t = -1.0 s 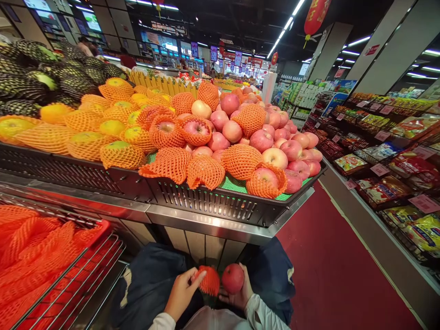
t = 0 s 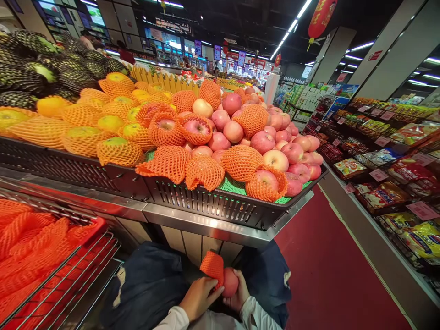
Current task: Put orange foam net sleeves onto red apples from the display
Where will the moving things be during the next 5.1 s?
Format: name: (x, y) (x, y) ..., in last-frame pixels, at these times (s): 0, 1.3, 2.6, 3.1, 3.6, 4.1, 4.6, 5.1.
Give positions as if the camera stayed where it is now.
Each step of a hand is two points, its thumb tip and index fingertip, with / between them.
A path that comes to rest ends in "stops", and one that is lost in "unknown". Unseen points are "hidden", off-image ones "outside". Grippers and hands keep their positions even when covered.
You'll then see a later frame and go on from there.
red apple: (230, 281) (223, 284) (221, 274) (211, 281) (209, 275) (207, 276) (210, 282) (212, 280)
orange foam net sleeve: (212, 268) (206, 269) (214, 272) (210, 274) (208, 273) (207, 275) (210, 283) (211, 281)
left hand: (222, 285)/(216, 298) (220, 283)/(219, 287) (222, 279)/(208, 281) (213, 274)/(213, 277) (209, 268)/(212, 269) (212, 268)/(213, 268) (216, 279)/(215, 272) (207, 268)/(204, 278)
right hand: (232, 267)/(218, 278) (224, 279)/(221, 271) (216, 288)/(225, 266) (219, 276)/(218, 269) (213, 274)/(215, 277) (213, 280)/(214, 287) (205, 303)/(208, 266) (208, 297)/(211, 267)

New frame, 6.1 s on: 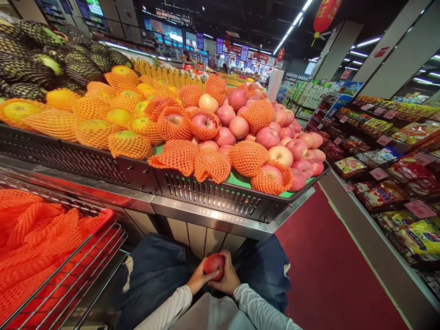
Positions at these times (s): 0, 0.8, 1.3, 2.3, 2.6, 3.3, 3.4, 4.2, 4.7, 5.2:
red apple: (215, 267) (216, 273) (215, 270) (217, 273) (215, 276) (218, 267) (218, 265) (214, 271) stops
orange foam net sleeve: (214, 265) (216, 273) (214, 267) (217, 273) (215, 276) (218, 263) (218, 263) (212, 268) stops
left hand: (218, 270)/(216, 259) (219, 277)/(214, 269) unknown
right hand: (210, 285)/(217, 256) (223, 258)/(220, 263) (214, 268)/(218, 260) (215, 270)/(213, 265) (212, 278)/(211, 268) (218, 262)/(216, 258) (220, 258)/(216, 256) (221, 262)/(222, 269) (214, 268)/(217, 276) (214, 287)/(214, 252)

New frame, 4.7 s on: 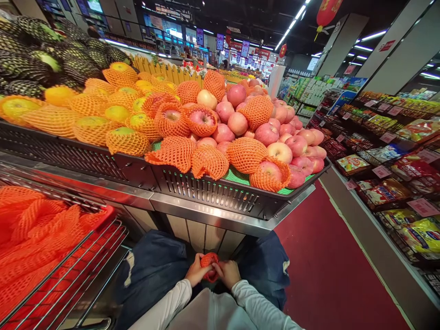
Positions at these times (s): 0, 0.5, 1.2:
right hand: (214, 264)/(217, 272) (214, 282)/(214, 248) (210, 282)/(206, 264)

